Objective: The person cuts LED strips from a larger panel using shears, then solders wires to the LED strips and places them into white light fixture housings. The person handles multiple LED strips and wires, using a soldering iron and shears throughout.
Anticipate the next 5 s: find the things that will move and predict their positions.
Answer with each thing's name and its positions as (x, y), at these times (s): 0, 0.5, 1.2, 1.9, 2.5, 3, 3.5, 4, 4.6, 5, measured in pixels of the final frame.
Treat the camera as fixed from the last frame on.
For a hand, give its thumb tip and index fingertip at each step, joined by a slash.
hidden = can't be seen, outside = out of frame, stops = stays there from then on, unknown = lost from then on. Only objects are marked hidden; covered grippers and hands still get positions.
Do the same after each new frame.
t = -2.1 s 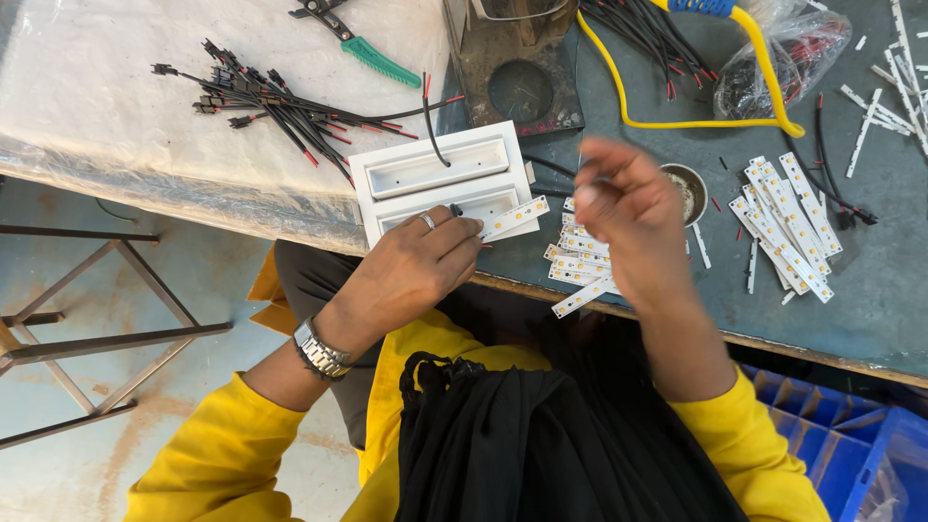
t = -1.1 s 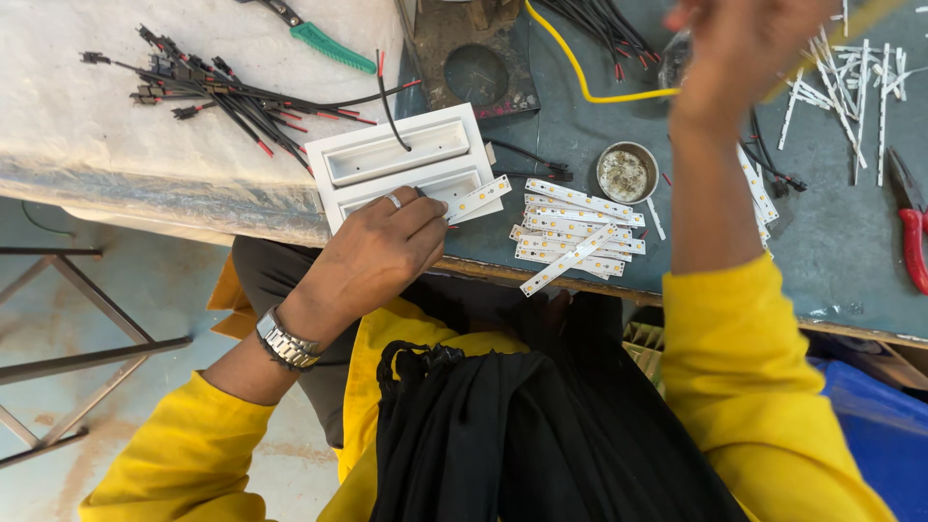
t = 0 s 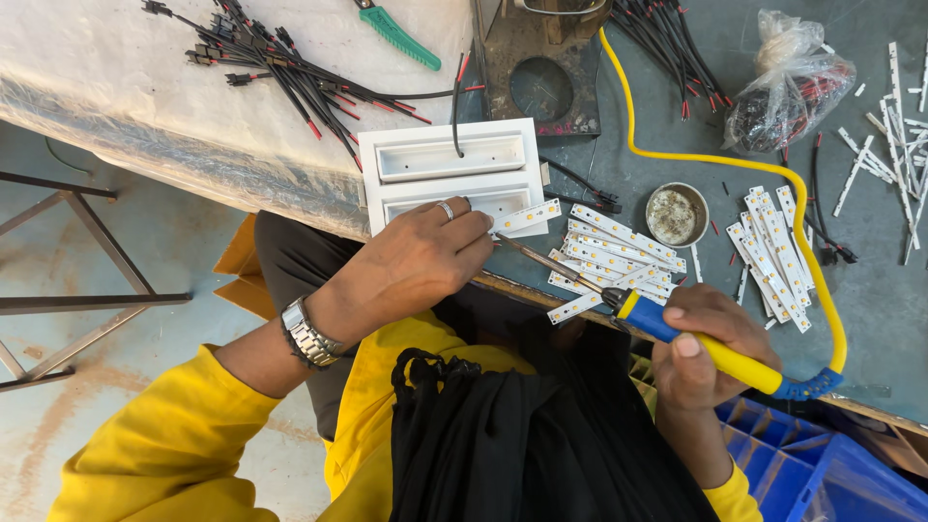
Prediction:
yellow and blue soldering iron: (670, 328) (664, 327) (661, 334) (706, 331) (740, 266) (779, 198) (746, 233) (753, 233) (750, 208) (762, 207)
right hand: (686, 338)/(683, 314) (673, 338)/(668, 313) (659, 343)/(656, 315) (713, 337)/(708, 313) (733, 258)/(729, 245) (762, 193)/(760, 182) (741, 225)/(738, 214) (742, 225)/(742, 212) (753, 203)/(746, 191) (768, 200)/(759, 190)

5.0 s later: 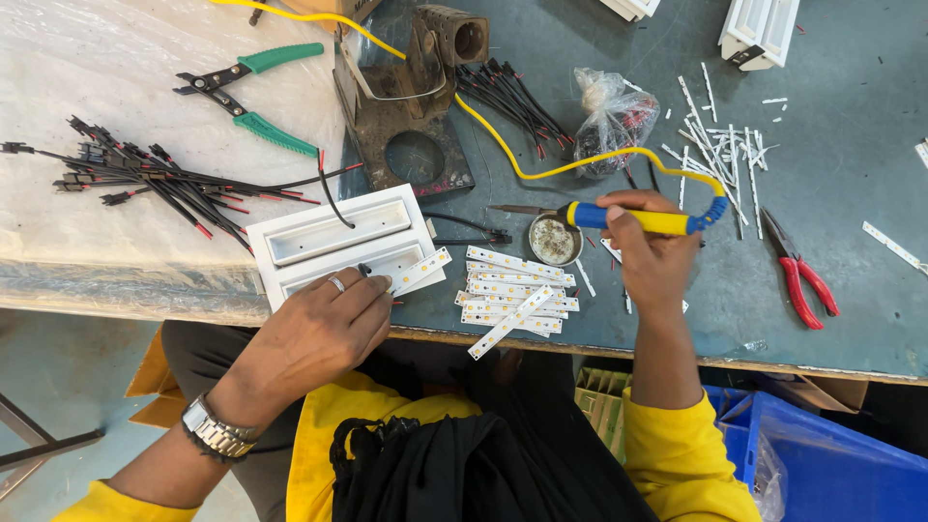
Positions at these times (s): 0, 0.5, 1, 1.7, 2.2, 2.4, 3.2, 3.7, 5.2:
yellow and blue soldering iron: (609, 218) (600, 216) (672, 272) (560, 331) (565, 329) (559, 331) (586, 322) (593, 263) (522, 221)
white LED strip: (410, 276) (412, 272) (413, 271) (413, 270) (411, 270) (411, 270) (410, 271) (402, 242) (403, 261)
left hand: (381, 325)/(381, 301) (365, 326)/(379, 295) (368, 321)/(385, 286) (372, 321)/(386, 290) (371, 322)/(385, 290) (371, 322)/(383, 294) (371, 322)/(380, 297) (379, 274)/(374, 267) (393, 260)/(385, 260)
right hand: (618, 211)/(610, 203) (608, 208)/(600, 201) (691, 271)/(691, 259) (551, 335)/(548, 312) (556, 333)/(553, 311) (547, 334)/(544, 311) (584, 326)/(579, 306) (604, 304)/(621, 253) (446, 268)/(491, 237)

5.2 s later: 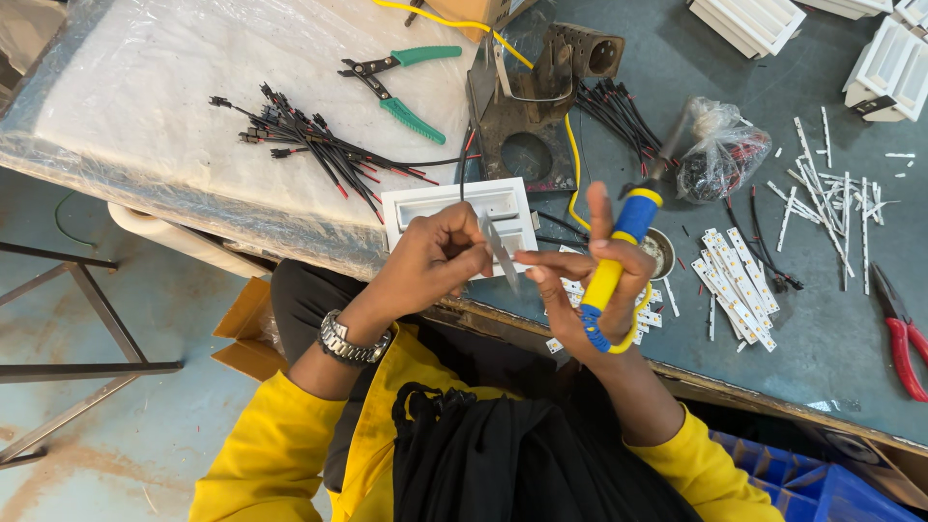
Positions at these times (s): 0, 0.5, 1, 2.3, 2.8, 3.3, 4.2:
yellow and blue soldering iron: (626, 235) (640, 234) (668, 202) (730, 119) hidden hidden hidden
white LED strip: (500, 255) (531, 262) (519, 249) (487, 264) (503, 272) stops
black lead wire with red tip: hidden hidden hidden (461, 257) (469, 281) stops
left hand: (490, 253)/(481, 252) (523, 270)/(511, 255) (499, 254)/(494, 253) (472, 259)/(462, 262) (487, 278)/(477, 276) stops
right hand: (540, 269)/(594, 245) (521, 276)/(593, 255) (547, 246)/(619, 218) (745, 111)/(694, 118) (624, 205)/(625, 198) (597, 240)/(571, 230) (656, 158)/(657, 160)

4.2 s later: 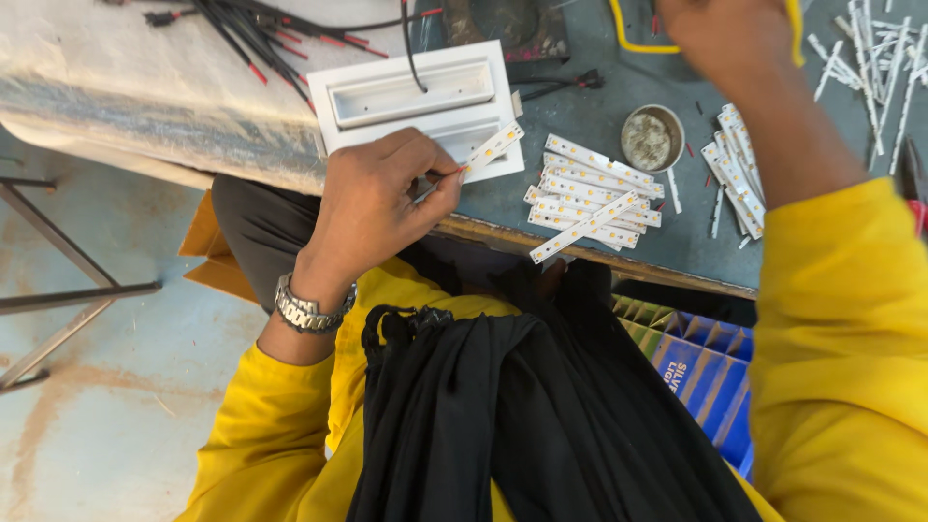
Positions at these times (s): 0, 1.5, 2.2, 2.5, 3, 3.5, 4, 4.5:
white LED strip: (476, 160) (457, 111) (478, 101) (491, 145) (499, 182) (485, 179) (466, 184) (464, 170)
pile of white LED strips: (593, 196) (589, 130) (624, 124) stops
thin solder wire: hidden hidden hidden (579, 177) (568, 192) stops
black lead wire with red tip: (434, 177) (416, 105) hidden hidden hidden hidden (430, 193) (434, 181)
left hand: (454, 176)/(442, 172) (448, 104)/(435, 105) (469, 91)/(454, 95) (469, 152)/(461, 147) (478, 192)/(470, 191) (473, 192)/(472, 183) (452, 191)/(452, 178) (448, 184)/(446, 172)
right hand: (669, 3)/(669, 6) (576, 133)/(584, 127) (583, 167)/(591, 156) (600, 189)/(605, 183) (571, 207)/(579, 172) (511, 192)/(506, 168) (488, 199)/(491, 172) (485, 174)/(482, 144)

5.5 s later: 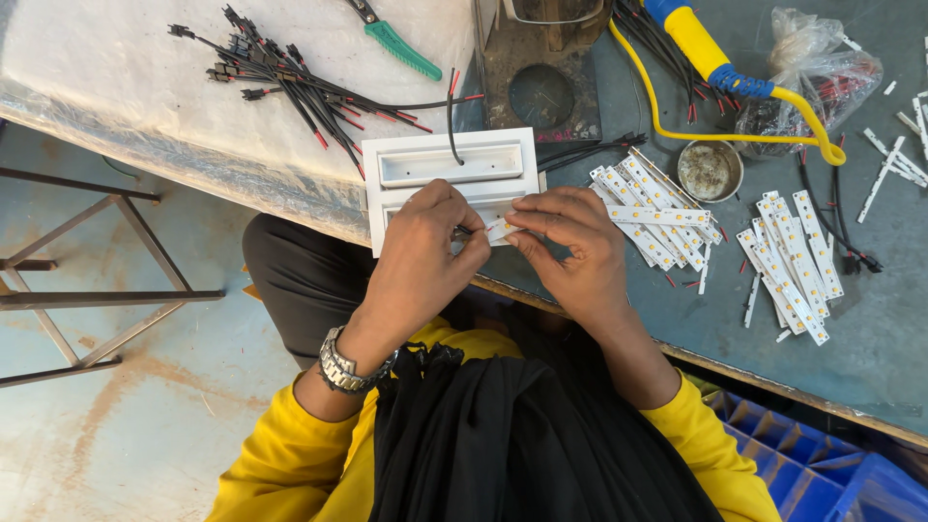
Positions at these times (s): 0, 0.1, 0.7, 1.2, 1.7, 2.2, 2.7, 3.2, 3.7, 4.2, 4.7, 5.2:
yellow and blue soldering iron: (679, 20) (679, 20) (679, 20) (679, 20) (722, 15) outside (923, 249) outside (681, 321) (659, 315) (656, 318) (688, 327)
white LED strip: (493, 232) (492, 232) (494, 231) (496, 228) (499, 225) (505, 227) (509, 225) (508, 233) (515, 229) (511, 231) (505, 233) (496, 234)
black lead wire with red tip: (461, 235) (461, 235) (457, 236) (460, 232) (465, 230) (473, 233) (479, 231) (477, 238) (489, 237) (485, 237) (473, 239) (462, 239)
left hand: (477, 237)/(474, 231) (478, 235)/(472, 231) (477, 237)/(469, 232) (481, 233)/(471, 229) (484, 230)/(476, 224) (489, 234)/(483, 230) (496, 229)/(488, 226) (493, 240)/(486, 233) (499, 232)/(490, 232) (494, 235)/(485, 232) (488, 237)/(477, 236) (481, 241)/(472, 238)
right hand: (509, 239)/(512, 212) (508, 238)/(512, 212) (608, 220)/(617, 193) (708, 128)/(776, 60) outside outside/(920, 218) outside/(921, 230) outside (701, 322)/(702, 291) (667, 311)/(668, 284) (637, 313)/(639, 293) (656, 323)/(658, 299)

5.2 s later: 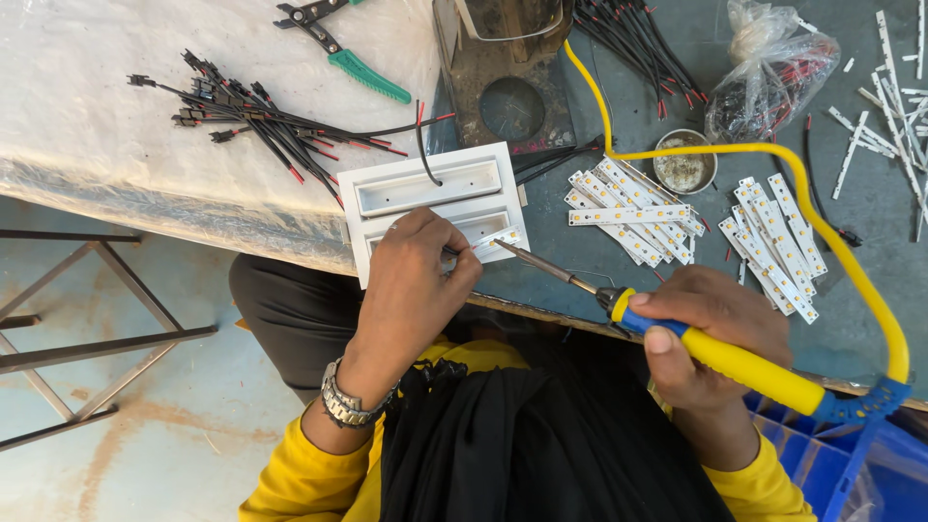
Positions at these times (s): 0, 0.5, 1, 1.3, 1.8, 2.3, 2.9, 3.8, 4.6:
yellow and blue soldering iron: (679, 334) (644, 342) (624, 345) (624, 347) (628, 346) (623, 341) (649, 336) (800, 157) (792, 219)
white LED strip: (481, 246) (485, 246) (489, 245) (488, 245) (487, 244) (486, 238) (487, 238) (505, 273) (505, 273)
black lead wire with red tip: (448, 255) (437, 256) (427, 262) (428, 264) (428, 261) (430, 262) (429, 264) (461, 248) (489, 270)
black lead wire with red tip: (420, 146) (420, 146) (420, 146) (420, 146) (420, 146) (420, 146) (420, 146) (420, 146) (487, 209)
left hand: (468, 254)/(458, 253) (457, 251)/(446, 251) (444, 256)/(436, 257) (444, 256)/(436, 257) (446, 255)/(436, 257) (444, 258)/(434, 260) (443, 257)/(435, 261) (476, 253)/(464, 227) (500, 230)/(516, 199)
right hand: (649, 322)/(648, 297) (605, 321)/(602, 304) (581, 333)/(577, 312) (582, 331)/(578, 312) (586, 335)/(584, 316) (581, 331)/(577, 310) (603, 319)/(602, 301) (780, 152)/(786, 123) (745, 235)/(767, 198)

